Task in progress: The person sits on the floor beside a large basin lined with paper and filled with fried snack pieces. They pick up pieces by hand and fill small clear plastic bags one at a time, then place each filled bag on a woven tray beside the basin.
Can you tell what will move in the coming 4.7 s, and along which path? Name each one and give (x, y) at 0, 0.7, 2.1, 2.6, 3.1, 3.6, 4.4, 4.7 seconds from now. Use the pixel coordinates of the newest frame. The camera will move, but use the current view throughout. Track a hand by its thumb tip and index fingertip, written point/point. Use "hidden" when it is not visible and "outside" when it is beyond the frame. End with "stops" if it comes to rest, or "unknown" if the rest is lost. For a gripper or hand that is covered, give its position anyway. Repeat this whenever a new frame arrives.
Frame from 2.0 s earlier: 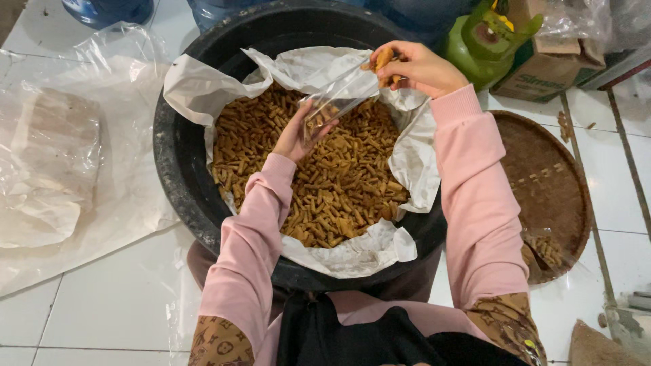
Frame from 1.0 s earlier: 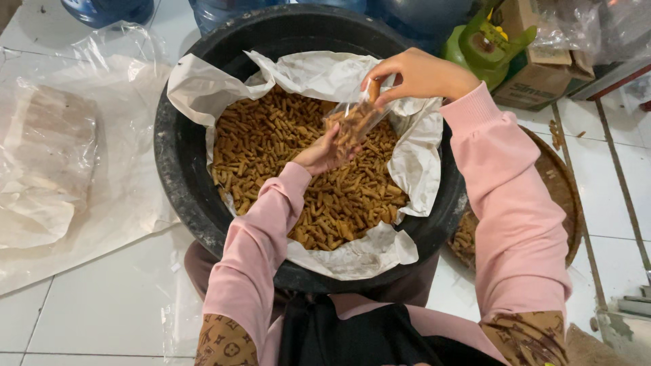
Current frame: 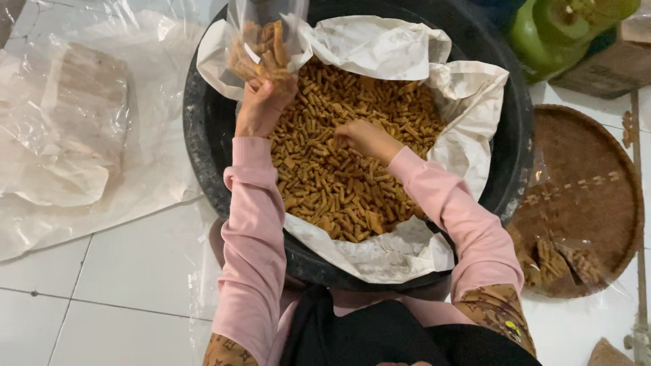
clear plastic bag of snacks: (264, 41) (277, 41) (275, 30) (279, 34) (280, 36) (280, 37) (281, 38) (303, 41)
handful of fried snack pieces: hidden hidden hidden hidden hidden hidden (282, 135) (312, 138)
left hand: (269, 81)/(278, 58) (256, 69)/(265, 45) (250, 60)/(257, 45) (252, 60)/(258, 44) (255, 62)/(261, 51) (255, 63)/(262, 49) (256, 63)/(262, 57) (278, 68)/(279, 52)
right hand: (346, 143)/(336, 139) (342, 145)/(331, 144) (282, 140)/(269, 108) (288, 120)/(291, 113) (268, 116)/(280, 118) (272, 118)/(283, 117) (267, 148)/(282, 142) (302, 145)/(309, 146)

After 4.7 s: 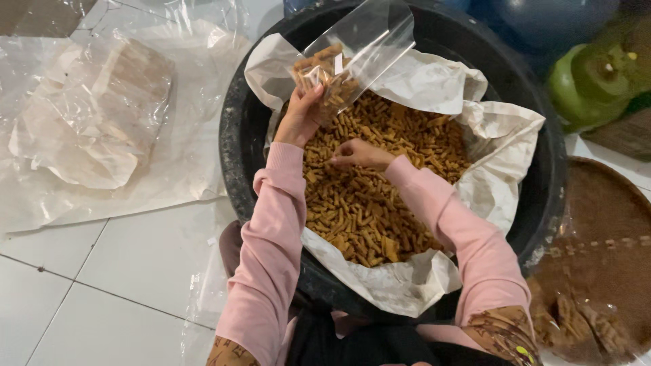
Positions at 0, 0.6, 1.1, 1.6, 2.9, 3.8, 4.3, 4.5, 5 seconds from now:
clear plastic bag of snacks: (346, 65) (388, 117) (402, 156) (397, 158) (399, 151) (377, 95) (279, 52) (270, 47) (292, 52)
handful of fried snack pieces: (338, 158) (491, 117) (429, 154) hidden hidden hidden hidden hidden hidden
left hand: (318, 86)/(320, 72) (373, 127)/(367, 104) (383, 167)/(388, 144) (381, 174)/(387, 152) (376, 143)/(385, 143) (350, 109)/(356, 104) (265, 80)/(284, 65) (260, 76)/(280, 59) (289, 79)/(296, 64)
right hand: (327, 163)/(333, 165) (491, 123)/(491, 113) (431, 158)/(422, 148) (425, 172)/(411, 146) (428, 150)/(427, 142) (460, 134)/(469, 133) (386, 192)/(382, 186) (364, 193)/(361, 189) (326, 138)/(320, 130)

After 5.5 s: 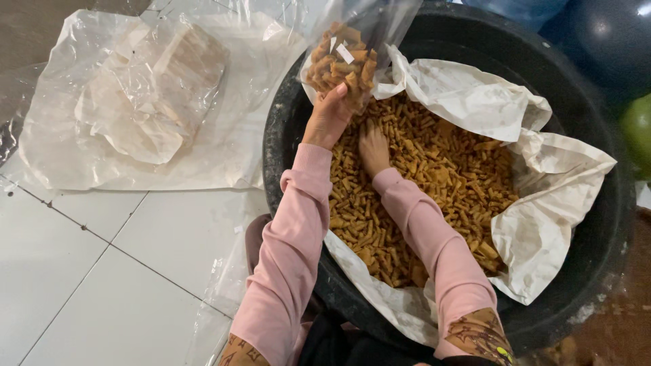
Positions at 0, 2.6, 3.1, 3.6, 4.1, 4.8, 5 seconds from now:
clear plastic bag of snacks: (351, 53) (368, 62) (374, 58) (372, 54) (384, 63) (404, 80) (402, 76)
left hand: (341, 86)/(346, 67) (363, 86)/(365, 67) (365, 88)/(366, 66) (362, 89)/(363, 67) (373, 91)/(370, 67) (392, 107)/(395, 75) (388, 106)/(387, 73)
right hand: (362, 134)/(362, 115) (482, 31)/(494, 34) (374, 127)/(382, 116) (373, 127)/(379, 116) (373, 110)/(382, 105) (446, 63)/(434, 57) (416, 67)/(406, 40)

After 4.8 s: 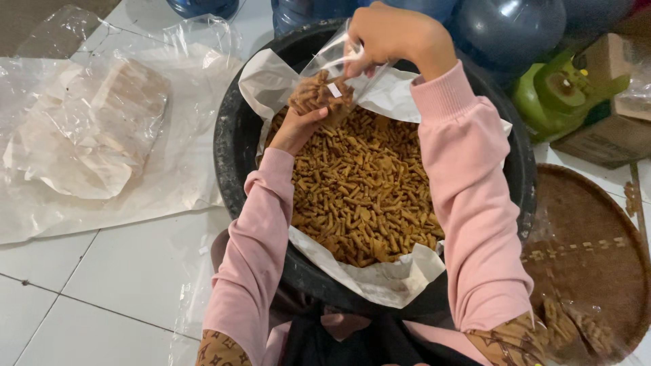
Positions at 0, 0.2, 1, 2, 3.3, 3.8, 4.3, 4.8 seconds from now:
clear plastic bag of snacks: (332, 83) (329, 80) (292, 72) (294, 69) (322, 70) (327, 75) (318, 72) (306, 70)
handful of fried snack pieces: hidden hidden hidden (319, 139) (394, 11) (333, 59) hidden hidden
left hand: (326, 108)/(325, 82) (323, 108)/(318, 82) (292, 92)/(293, 77) (293, 97)/(292, 80) (314, 100)/(308, 78) (323, 101)/(320, 79) (309, 97)/(306, 78) (299, 99)/(297, 83)
right hand: (360, 64)/(350, 61) (336, 70)/(324, 48) (367, 5)/(360, 13) (318, 143)/(311, 140) (384, 23)/(389, 10) (338, 57)/(326, 49) (399, 4)/(395, 11) (342, 155)/(337, 152)

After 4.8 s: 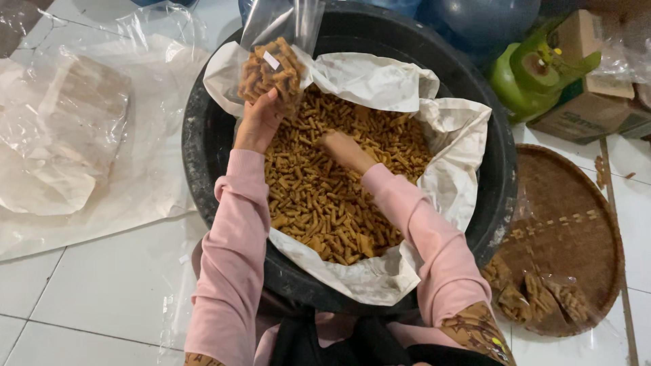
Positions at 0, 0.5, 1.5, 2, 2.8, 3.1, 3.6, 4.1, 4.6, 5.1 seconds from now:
clear plastic bag of snacks: (277, 59) (286, 62) (297, 63) (315, 84) (390, 138) (522, 197) (610, 276) (572, 281) (598, 308) (598, 308)
handful of fried snack pieces: hidden (315, 149) (341, 84) hidden hidden hidden hidden hidden hidden hidden
left hand: (272, 91)/(269, 73) (278, 96)/(273, 77) (285, 95)/(280, 75) (303, 106)/(299, 82) (365, 154)/(376, 136) (375, 214)/(380, 202) (327, 205)/(323, 188) (315, 197)/(310, 179) (309, 161)/(309, 142) (150, 232)/(147, 233)
right hand: (322, 147)/(317, 144) (308, 160)/(305, 153) (346, 86)/(346, 78) (345, 40)/(342, 23) (442, 106)/(436, 98) (578, 178)/(577, 180) outside (607, 267)/(603, 268) (554, 203)/(557, 200) (364, 195)/(367, 192)

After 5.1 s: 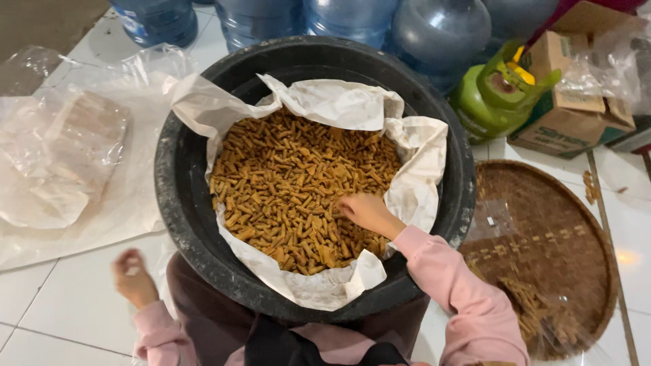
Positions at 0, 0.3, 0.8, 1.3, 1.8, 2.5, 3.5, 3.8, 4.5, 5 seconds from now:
empty clear plastic bag: hidden hidden (148, 322) (72, 286) (290, 150) (329, 181) (296, 188) (322, 205) (342, 182) (257, 122)
left hand: (135, 248)/(132, 249) (168, 263)/(137, 265) (160, 272)/(128, 275) (63, 287)/(55, 290) (280, 168)/(275, 166) (313, 178)/(317, 176) (322, 204)/(331, 191) (341, 229)/(359, 217) (322, 185)/(303, 137) (222, 111)/(218, 92)
right hand: (341, 213)/(345, 210) (352, 213)/(352, 204) (352, 216)/(351, 205) (353, 217)/(352, 207) (357, 171)/(348, 172) (356, 172)/(359, 167) (342, 207)/(332, 195) (318, 219)/(302, 198) (329, 189)/(325, 160) (275, 148)/(247, 136)

